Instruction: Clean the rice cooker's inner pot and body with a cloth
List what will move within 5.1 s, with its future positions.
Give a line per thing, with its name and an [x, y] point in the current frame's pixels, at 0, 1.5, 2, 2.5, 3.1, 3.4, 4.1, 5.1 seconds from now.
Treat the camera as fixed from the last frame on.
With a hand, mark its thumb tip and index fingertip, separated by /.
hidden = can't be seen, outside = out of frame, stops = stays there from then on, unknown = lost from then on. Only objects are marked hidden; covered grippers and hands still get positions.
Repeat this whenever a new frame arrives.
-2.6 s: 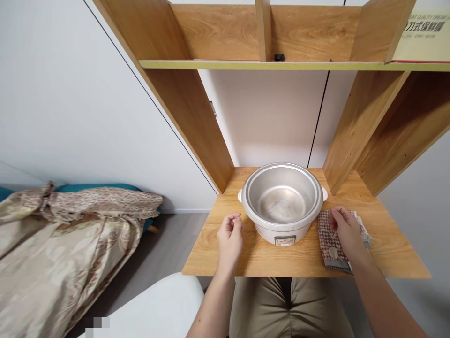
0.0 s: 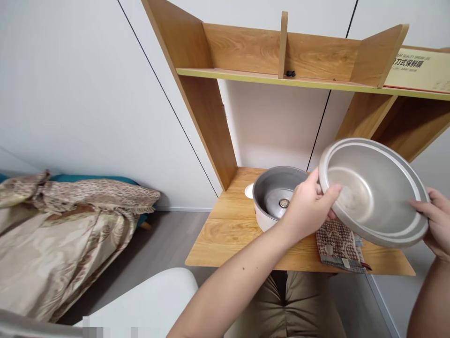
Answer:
pale pink rice cooker body: [276, 201] [276, 201] [276, 201] [276, 201] [276, 201] [276, 201] [289, 197] [275, 179]
metal inner pot: [373, 192] [375, 265] [369, 261] [366, 252] [358, 233] [355, 230] [362, 227] [331, 218]
red checkered cloth: [340, 246] [340, 246] [377, 240] [424, 233] [368, 262] [360, 265] [371, 255] [341, 246]
left hand: [342, 186]/[338, 180] [335, 265]/[335, 236] [329, 258]/[323, 227] [330, 253]/[331, 235] [332, 243]/[334, 225] [331, 241]/[333, 228] [298, 226]/[295, 220] [291, 217]/[284, 208]

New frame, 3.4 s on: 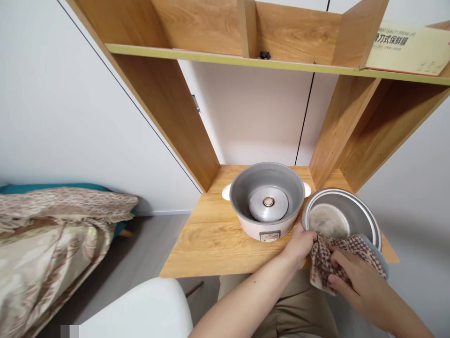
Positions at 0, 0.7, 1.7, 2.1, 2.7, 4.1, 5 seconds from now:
pale pink rice cooker body: [267, 202] [267, 198] [256, 178] stops
metal inner pot: [341, 225] [349, 221] [317, 214] [308, 216] [313, 218] [309, 230] [312, 230]
red checkered cloth: [346, 260] [358, 249] [328, 240] [313, 247] [321, 248] [297, 243] [298, 248]
left hand: [317, 239]/[319, 225] [282, 226]/[279, 220] [275, 217]/[268, 207] [279, 223]/[278, 215] [281, 220]/[280, 221] [275, 228]/[277, 218] [281, 229]/[287, 217]
right hand: [332, 273]/[331, 274] [352, 260]/[340, 242] [324, 246]/[306, 238] [311, 256]/[300, 245] [303, 264]/[298, 251] [275, 264]/[274, 230] [268, 261]/[266, 233]

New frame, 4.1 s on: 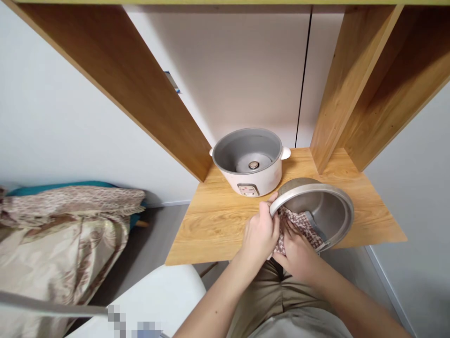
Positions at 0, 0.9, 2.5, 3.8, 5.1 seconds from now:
metal inner pot: [311, 215] [312, 217] [316, 212] [310, 213] [303, 208]
red checkered cloth: [299, 228] [301, 233] [310, 230] [300, 227] [299, 224]
left hand: [274, 215]/[276, 205] [279, 217]/[285, 204] [285, 208]/[303, 192] [270, 216]/[283, 200] [261, 210]/[279, 195]
right hand: [277, 249]/[274, 216] [269, 246]/[266, 220] [276, 246]/[271, 226] [270, 243]/[270, 213] [281, 243]/[280, 218]

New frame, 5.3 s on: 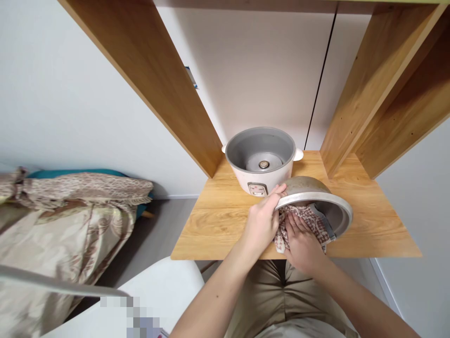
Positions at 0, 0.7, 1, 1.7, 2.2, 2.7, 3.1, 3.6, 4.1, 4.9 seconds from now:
metal inner pot: [313, 209] [295, 201] [295, 201] [298, 201] [300, 200] [296, 202] [296, 202] [293, 204] [301, 205] [295, 204]
red checkered cloth: [304, 226] [289, 215] [292, 215] [290, 216] [297, 218] [292, 217] [293, 217] [289, 219] [299, 220] [293, 220]
left hand: [270, 206]/[290, 194] [263, 198]/[267, 185] [259, 206]/[263, 194] [261, 203]/[272, 182] [266, 203]/[270, 189] [265, 209]/[265, 197] [260, 212]/[265, 195] [263, 212]/[262, 198] [267, 216]/[272, 195] [264, 219]/[268, 196]
right hand: [283, 243]/[284, 218] [268, 229]/[269, 206] [272, 233]/[275, 209] [260, 232]/[264, 204] [271, 238]/[276, 211] [263, 237]/[267, 208] [267, 243]/[273, 212] [260, 242]/[264, 210] [271, 251]/[273, 214] [266, 248]/[269, 214]

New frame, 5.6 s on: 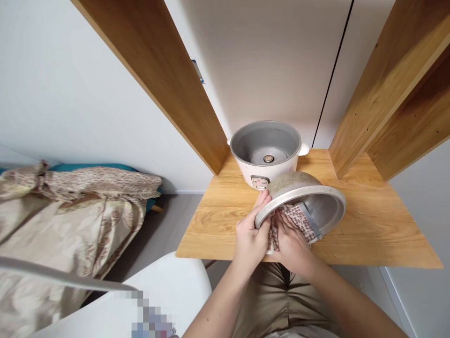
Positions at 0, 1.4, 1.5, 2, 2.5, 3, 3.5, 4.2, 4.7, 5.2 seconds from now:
left hand: [269, 218]/[272, 198] [273, 222]/[278, 196] [274, 220]/[278, 193] [264, 223]/[269, 196] [274, 219]/[272, 196] [269, 222]/[270, 198] [274, 223]/[267, 200] [275, 221]/[269, 198] [269, 221]/[268, 201] [268, 224]/[263, 204]
right hand: [268, 248]/[270, 212] [268, 246]/[271, 212] [264, 243]/[265, 210] [266, 247]/[268, 214] [263, 242]/[263, 209] [267, 244]/[269, 213] [271, 239]/[270, 215] [262, 245]/[263, 212] [260, 244]/[260, 215] [261, 242]/[256, 214]

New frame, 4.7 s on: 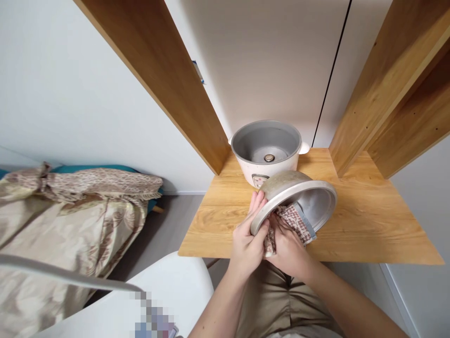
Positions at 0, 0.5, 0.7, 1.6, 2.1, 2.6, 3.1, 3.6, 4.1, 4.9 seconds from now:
red checkered cloth: [292, 223] [293, 225] [289, 223] [293, 222] [287, 224] [296, 223] [298, 224] [299, 224] [300, 222] [303, 221]
left hand: [271, 219]/[270, 199] [270, 222]/[264, 202] [266, 221]/[264, 201] [269, 221]/[265, 203] [267, 226]/[261, 206] [275, 225]/[268, 202] [269, 228]/[268, 207] [275, 232]/[265, 211] [274, 227]/[268, 206] [275, 227]/[271, 206]
right hand: [262, 243]/[261, 214] [263, 240]/[258, 212] [259, 242]/[255, 214] [265, 242]/[263, 213] [260, 242]/[252, 216] [267, 240]/[260, 216] [272, 245]/[269, 219] [273, 243]/[269, 219] [274, 240]/[272, 217] [276, 241]/[276, 217]

